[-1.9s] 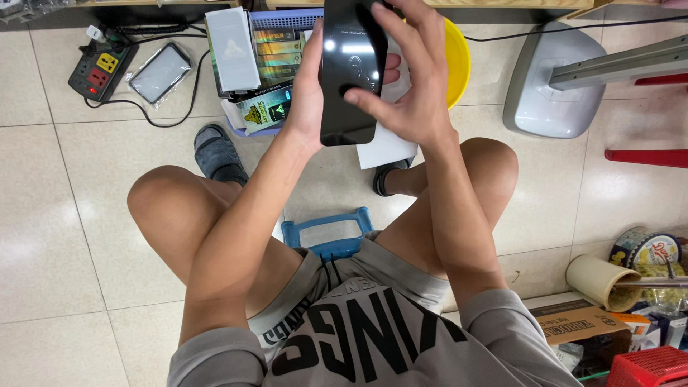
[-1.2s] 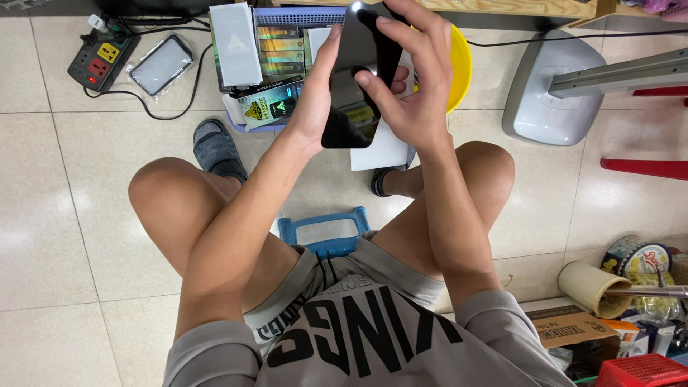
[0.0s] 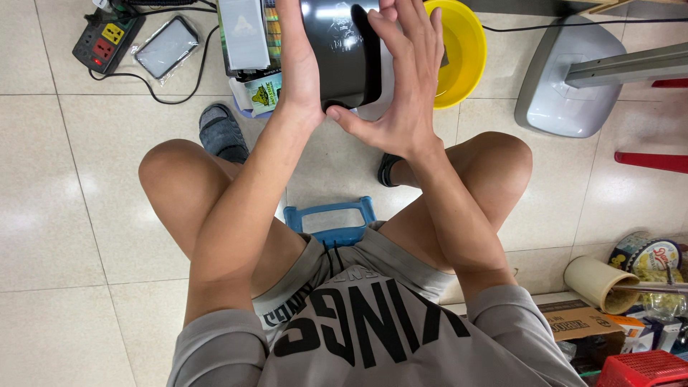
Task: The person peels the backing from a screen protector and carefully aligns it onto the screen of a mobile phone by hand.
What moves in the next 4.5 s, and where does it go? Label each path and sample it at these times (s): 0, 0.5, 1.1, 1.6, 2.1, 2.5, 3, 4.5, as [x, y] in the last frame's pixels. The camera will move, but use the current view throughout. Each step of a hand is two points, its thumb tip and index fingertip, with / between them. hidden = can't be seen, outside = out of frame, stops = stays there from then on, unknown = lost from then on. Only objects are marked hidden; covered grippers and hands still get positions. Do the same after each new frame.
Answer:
black glass screen protector: [344, 48] [347, 51] [367, 71] [386, 76] [392, 63] [389, 56] [394, 57] [399, 71]
white translucent paper sleeve: [385, 81] [391, 78] [368, 102] [393, 101] [402, 111] [407, 85] [406, 94] [404, 124]
left hand: outside outside/[366, 1] [377, 17]/[374, 10] [346, 6]/[405, 25] [403, 97]/[412, 15] [409, 100]/[397, 2] [410, 98]/[398, 9] [415, 103]/[412, 47]
right hand: [328, 108]/[371, 22] [343, 96]/[378, 30] [328, 142]/[392, 20] [347, 149]/[421, 30] [355, 140]/[437, 5] [373, 143]/outside [371, 125]/[427, 1] [420, 18]/[430, 41]

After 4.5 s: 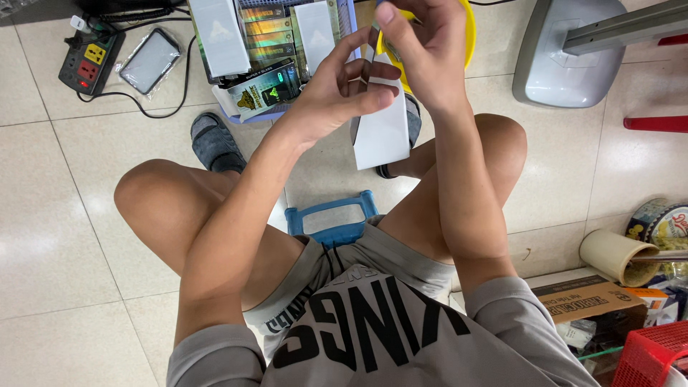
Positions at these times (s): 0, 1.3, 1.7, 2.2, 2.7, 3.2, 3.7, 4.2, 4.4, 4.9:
black glass screen protector: [369, 65] [331, 63] [362, 38] [338, 48] [321, 55] [323, 51] [309, 51] [307, 47] [296, 46] [297, 34]
white translucent paper sleeve: [382, 118] [360, 105] [306, 49] [260, 16] [276, 1] [238, 4] [216, 20] [223, 30] [213, 31] [208, 32]
left hand: [388, 96]/[381, 37] [323, 10]/[366, 27] [312, 50]/[304, 3] [340, 38]/outside [339, 36]/[346, 9] [316, 26]/outside [342, 20]/outside [339, 25]/[281, 9] [334, 17]/[264, 14] [326, 10]/[261, 6]
right hand: [381, 7]/[396, 29] [313, 109]/[319, 61] [324, 103]/[383, 9] [310, 93]/[378, 22] [312, 104]/[356, 53] [379, 67]/[372, 61] [359, 74]/[357, 68] [356, 69]/[361, 61] [329, 78]/[347, 48] [292, 68]/[340, 38]

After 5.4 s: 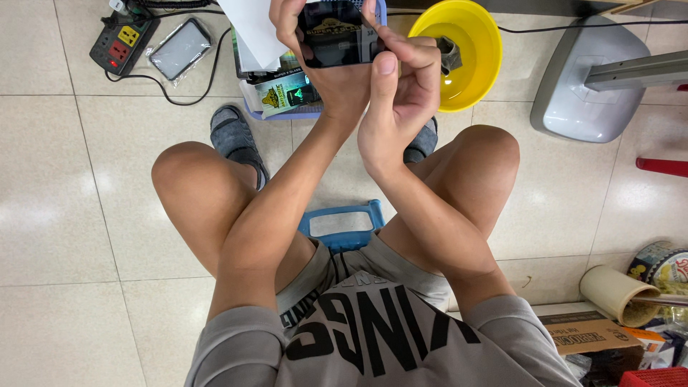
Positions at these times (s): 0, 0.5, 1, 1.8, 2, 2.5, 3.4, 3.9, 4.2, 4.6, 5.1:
black glass screen protector: [339, 34] [345, 44] [368, 77] [381, 86] [384, 88] [378, 91] [359, 66] [384, 48] [357, 52] [327, 66] [335, 65]
white translucent paper sleeve: [254, 27] [265, 21] [294, 25] [317, 32] [322, 34] [316, 36] [272, 29] [362, 65] [393, 55] [368, 57] [362, 53]
left hand: [370, 9]/outside [376, 24]/outside [388, 55]/[354, 30] [401, 71]/[379, 46] [397, 77]/[382, 55] [402, 72]/[371, 46] [379, 44]/[333, 9] [336, 20]/[347, 8] [338, 10]/[375, 12] [313, 1]/[353, 7] [306, 2]/[332, 32]
right hand: [389, 59]/[386, 50] [415, 14]/[412, 12] [407, 116]/[429, 112] [388, 111]/[421, 109] [385, 113]/[420, 108] [441, 19]/[413, 43] [364, 90]/[381, 38] [379, 56]/[397, 39] [356, 79]/[371, 61] [317, 138]/[331, 81] [340, 135]/[349, 88]

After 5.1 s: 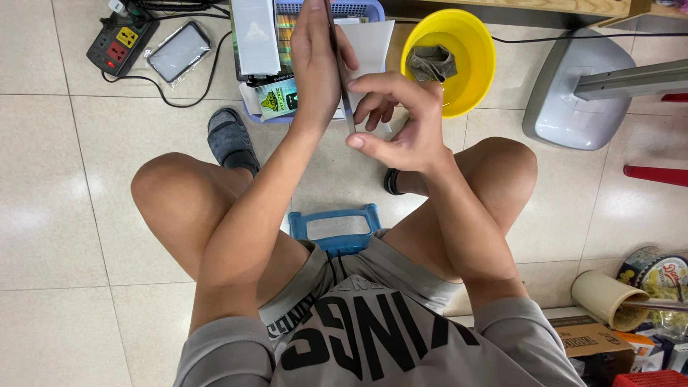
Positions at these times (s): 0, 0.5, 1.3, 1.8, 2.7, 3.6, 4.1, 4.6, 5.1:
black glass screen protector: [342, 67] [358, 81] [368, 103] [387, 88] [393, 92] [388, 77] [347, 48] [338, 43] [357, 52]
white translucent paper sleeve: [368, 56] [381, 52] [385, 93] [395, 99] [403, 102] [390, 122] [378, 115] [370, 78] [377, 116]
left hand: [315, 6]/[338, 35] [333, 26]/[362, 1] [362, 48]/[386, 8] [405, 130]/[397, 5] [412, 122]/[410, 19] [401, 65]/outside [305, 2]/[352, 14] [290, 17]/[333, 27] [311, 27]/[353, 19]
right hand: [347, 135]/[355, 89] [347, 108]/[367, 99] [360, 80]/[372, 13] [394, 56]/[408, 8] [420, 40]/[410, 24] [454, 19]/[420, 0] [377, 95]/[415, 1] [366, 80]/[382, 97] [368, 79]/[389, 101]

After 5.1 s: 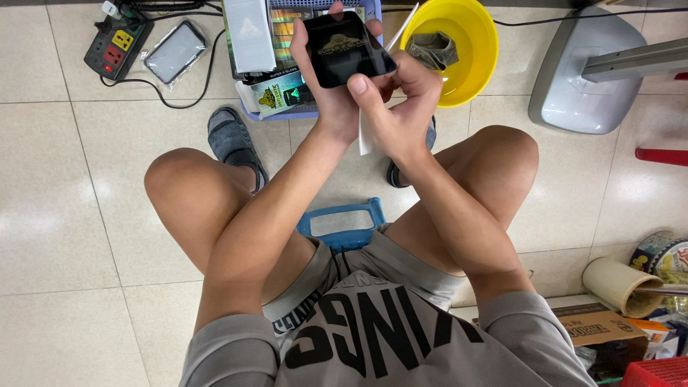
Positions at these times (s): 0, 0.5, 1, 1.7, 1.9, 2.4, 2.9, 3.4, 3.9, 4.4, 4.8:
black glass screen protector: [346, 48] [340, 47] [349, 67] [388, 62] [412, 55] [379, 59] [486, 12] [497, 10] [395, 42] [374, 65] [435, 35]
white translucent paper sleeve: [371, 113] [389, 51] [402, 38] [354, 100] [359, 54] [331, 57] [362, 50] [372, 45] [314, 5] [336, 90] [360, 61]
left hand: [298, 25]/[341, 15] [281, 5]/[376, 18] [291, 13]/[389, 45] [341, 50]/outside outside outside [354, 8]/[364, 22] [357, 9]/outside outside [358, 21]/outside [379, 30]/[370, 45]
right hand: [356, 77]/[381, 98] [393, 76]/[370, 115] [393, 80]/[415, 108] [406, 53]/[388, 66] [431, 35]/[405, 39] [392, 54]/[403, 93] outside/[493, 13] outside/[514, 1] [409, 29]/[390, 38] [388, 68]/[406, 85] [461, 18]/[453, 53]

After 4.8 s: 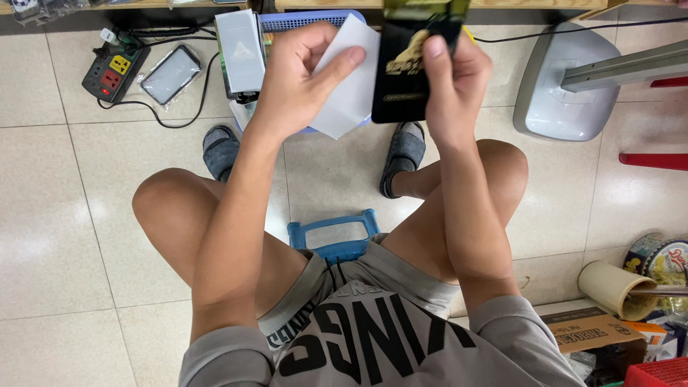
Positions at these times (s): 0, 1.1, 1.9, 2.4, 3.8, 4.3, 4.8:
black glass screen protector: [414, 56] [478, 36] [432, 41] [419, 36] [368, 97] [361, 100] [361, 101]
white translucent paper sleeve: [346, 81] [366, 62] [379, 96] [386, 97] [363, 111] [359, 101] [360, 102]
left hand: [362, 52]/[355, 66] [367, 63]/[368, 58] [385, 83]/[372, 98] [385, 75]/[357, 95] [372, 63]/[364, 89] [363, 51]/[363, 75] [364, 55]/[366, 75]
right hand: [435, 40]/[432, 71] [539, 23]/[503, 17] [462, 29]/[464, 69] [450, 27]/[445, 66] [439, 30]/[400, 32] [377, 61]/[382, 41] [370, 66]/[382, 47]

